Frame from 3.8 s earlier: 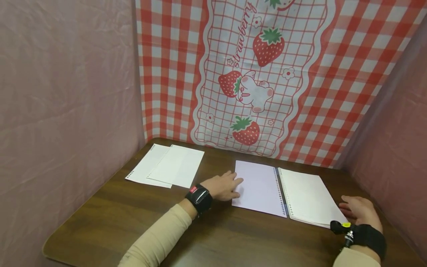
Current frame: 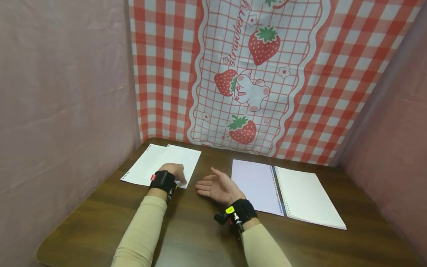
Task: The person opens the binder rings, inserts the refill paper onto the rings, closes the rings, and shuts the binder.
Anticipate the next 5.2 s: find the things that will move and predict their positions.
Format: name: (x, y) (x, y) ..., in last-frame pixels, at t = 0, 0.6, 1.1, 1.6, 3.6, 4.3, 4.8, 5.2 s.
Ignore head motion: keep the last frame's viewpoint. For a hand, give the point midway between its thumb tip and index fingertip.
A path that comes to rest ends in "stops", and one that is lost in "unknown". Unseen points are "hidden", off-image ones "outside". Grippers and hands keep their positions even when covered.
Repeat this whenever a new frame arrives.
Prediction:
right hand: (211, 174) (203, 172) (203, 171) (204, 170) (205, 167) (204, 168) (195, 172) (192, 175)

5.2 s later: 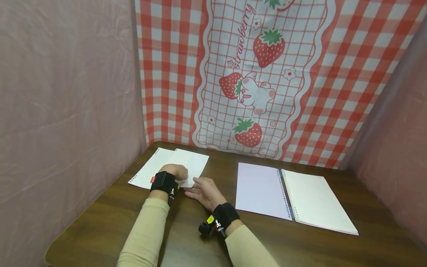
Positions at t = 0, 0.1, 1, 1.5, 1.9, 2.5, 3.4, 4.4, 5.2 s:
white hole-punched refill sheet: (185, 167) (185, 167) (195, 171) (201, 167) (204, 162) (210, 162) (228, 166) (237, 166) (252, 166)
left hand: (188, 177) (189, 177) (187, 180) (190, 178) (193, 164) (196, 160) (216, 163) (224, 166) (238, 169)
right hand: (197, 178) (197, 178) (209, 181) (216, 175) (219, 170) (226, 166) (247, 168) (257, 168) (272, 169)

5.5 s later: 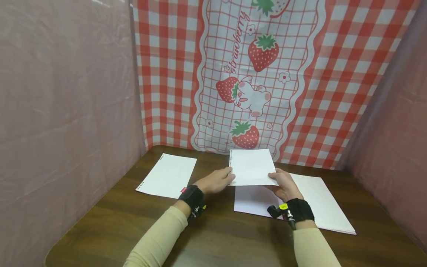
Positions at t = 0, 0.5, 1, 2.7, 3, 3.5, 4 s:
white hole-punched refill sheet: (252, 167) (262, 169) (269, 171) (308, 183) (311, 188) (313, 192) (313, 193)
left hand: (238, 170) (246, 177) (255, 181) (292, 209) (294, 215) (295, 228) (295, 231)
right hand: (271, 171) (282, 172) (290, 173) (331, 184) (337, 189) (339, 192) unknown

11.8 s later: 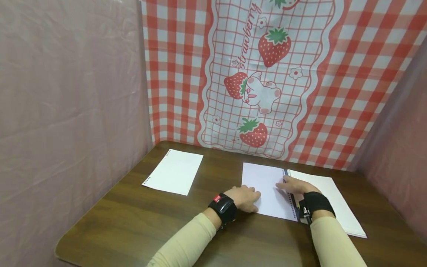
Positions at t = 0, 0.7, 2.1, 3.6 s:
left hand: (261, 204) (260, 203) (259, 203) (205, 170)
right hand: (283, 179) (283, 174) (286, 194) (261, 166)

